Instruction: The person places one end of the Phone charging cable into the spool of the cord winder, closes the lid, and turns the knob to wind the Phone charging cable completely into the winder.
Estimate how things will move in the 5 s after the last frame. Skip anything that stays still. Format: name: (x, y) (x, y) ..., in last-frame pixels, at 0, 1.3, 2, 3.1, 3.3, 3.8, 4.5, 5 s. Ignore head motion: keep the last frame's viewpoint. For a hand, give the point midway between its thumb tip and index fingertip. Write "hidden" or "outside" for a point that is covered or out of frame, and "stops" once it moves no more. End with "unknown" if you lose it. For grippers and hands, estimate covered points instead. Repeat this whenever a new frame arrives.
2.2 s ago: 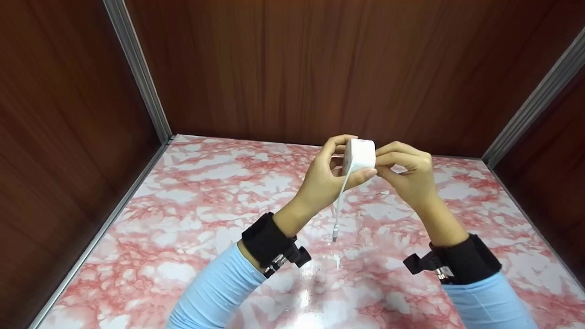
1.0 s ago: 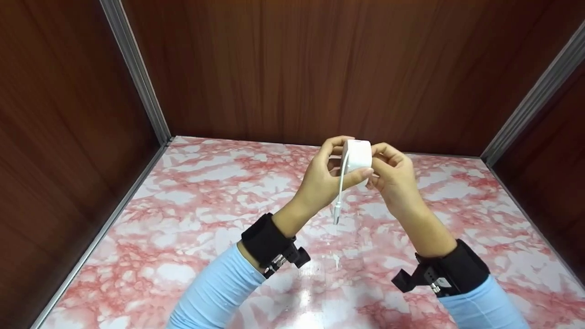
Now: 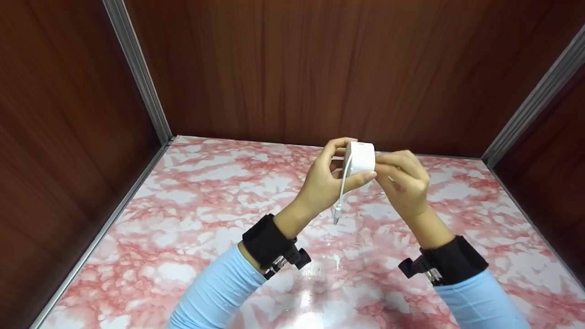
right hand: (377, 163) (374, 162) (373, 166) (370, 168) (373, 170) (372, 165) (369, 172) (368, 172)

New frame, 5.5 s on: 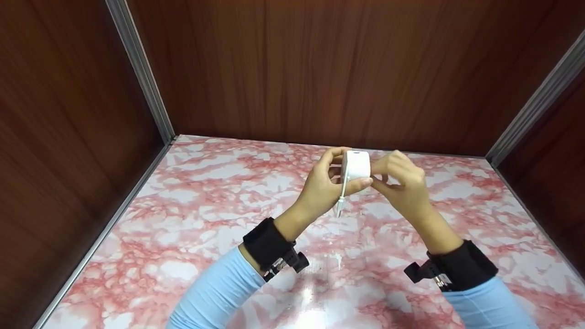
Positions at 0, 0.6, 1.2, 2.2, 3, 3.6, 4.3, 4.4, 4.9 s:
right hand: (371, 172) (375, 165) (369, 171) (374, 159) (371, 170) (374, 167) (363, 170) (365, 170) (372, 173)

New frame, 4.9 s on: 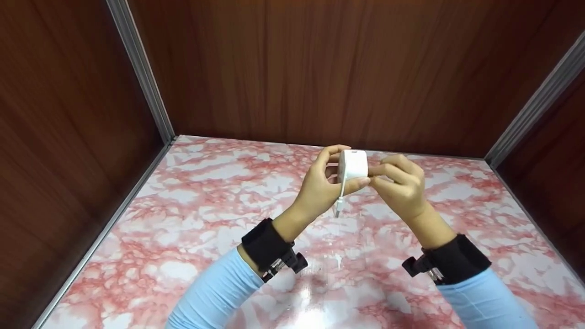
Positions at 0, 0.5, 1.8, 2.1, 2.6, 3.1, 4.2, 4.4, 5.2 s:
right hand: (372, 174) (369, 169) (372, 174) (367, 165) (361, 170) (368, 169) (362, 175) (365, 177) (366, 171)

